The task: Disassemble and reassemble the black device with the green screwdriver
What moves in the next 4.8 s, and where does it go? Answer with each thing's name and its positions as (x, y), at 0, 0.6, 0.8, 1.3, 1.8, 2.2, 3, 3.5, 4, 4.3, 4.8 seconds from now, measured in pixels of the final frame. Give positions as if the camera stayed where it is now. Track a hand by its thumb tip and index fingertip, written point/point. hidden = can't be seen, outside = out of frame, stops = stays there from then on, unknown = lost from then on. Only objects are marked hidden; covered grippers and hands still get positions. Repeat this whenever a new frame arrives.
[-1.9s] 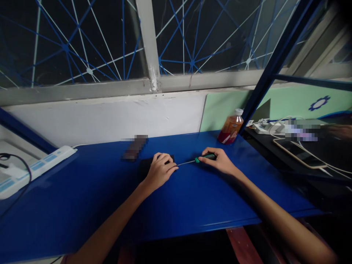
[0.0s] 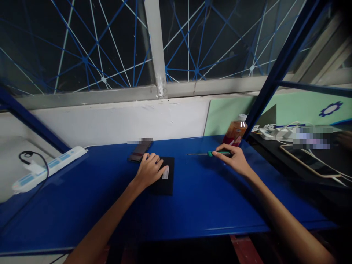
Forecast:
green and black screwdriver: (210, 154) (208, 155) (207, 157) (201, 161) (197, 164) (197, 163) (198, 164) stops
left hand: (168, 166)/(166, 162) (168, 164)/(172, 158) (166, 161)/(166, 158) (171, 168)/(172, 161) (177, 183)/(175, 163) (177, 183)/(175, 163) (179, 182)/(176, 163) stops
right hand: (213, 153)/(216, 154) (212, 154)/(215, 155) (209, 156)/(212, 157) (204, 160)/(208, 162) (199, 162)/(203, 164) (199, 161)/(203, 164) (202, 162)/(206, 168) (203, 165)/(205, 167) (202, 166)/(206, 169) (202, 170)/(204, 165) (201, 167)/(204, 166)

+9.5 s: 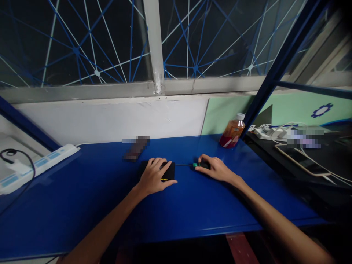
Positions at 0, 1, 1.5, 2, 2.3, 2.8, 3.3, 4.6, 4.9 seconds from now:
left hand: (176, 182)/(173, 163) (178, 182)/(175, 163) (178, 181)/(176, 163) (178, 181)/(176, 162) (176, 171)/(175, 162) (173, 169)/(175, 169) (173, 169)/(174, 170) (175, 170)/(176, 170) (177, 182)/(177, 165)
right hand: (197, 168)/(200, 165) (197, 169)/(199, 166) (198, 161)/(205, 169) (201, 158)/(208, 167) (199, 160)/(207, 170) (194, 164)/(200, 173) (194, 164)/(200, 174) (193, 165)/(199, 173) (197, 162)/(204, 173)

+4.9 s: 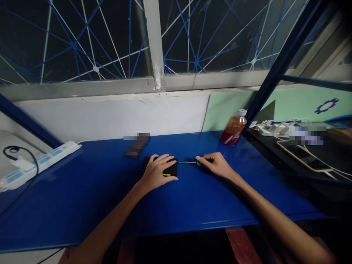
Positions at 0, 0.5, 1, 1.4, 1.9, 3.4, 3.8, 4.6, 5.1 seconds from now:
right hand: (197, 158)/(205, 168) (197, 164)/(209, 171) (196, 168)/(202, 171) (199, 172)/(202, 169) (197, 173)/(199, 167) (198, 173)/(201, 168) (197, 169)/(198, 167) (198, 174)/(200, 169) (197, 173)/(199, 167)

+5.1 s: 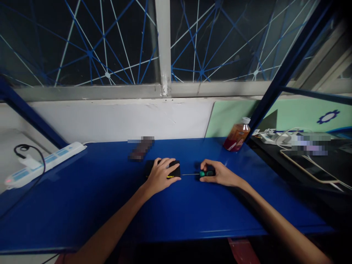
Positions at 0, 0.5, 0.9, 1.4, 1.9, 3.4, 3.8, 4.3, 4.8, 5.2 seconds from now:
left hand: (180, 178)/(180, 166) (180, 178)/(180, 165) (180, 178)/(180, 166) (180, 178)/(180, 165) (179, 177)/(179, 165) (179, 181)/(179, 169) (180, 180)/(181, 168) (180, 184)/(180, 164) (181, 186)/(181, 166) (180, 179)/(183, 167)
right hand: (201, 179)/(203, 173) (201, 173)/(203, 175) (202, 177)/(204, 174) (202, 179)/(204, 175) (199, 175)/(203, 182) (197, 182)/(205, 187) (198, 180)/(205, 186) (198, 170)/(202, 177) stops

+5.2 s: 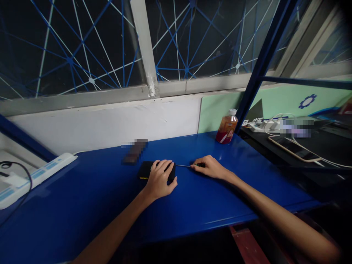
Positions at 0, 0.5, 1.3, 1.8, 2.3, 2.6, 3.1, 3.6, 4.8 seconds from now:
left hand: (175, 177)/(178, 164) (175, 179)/(177, 164) (176, 178)/(177, 164) (176, 178)/(177, 164) (176, 180)/(178, 164) (177, 182)/(178, 165) stops

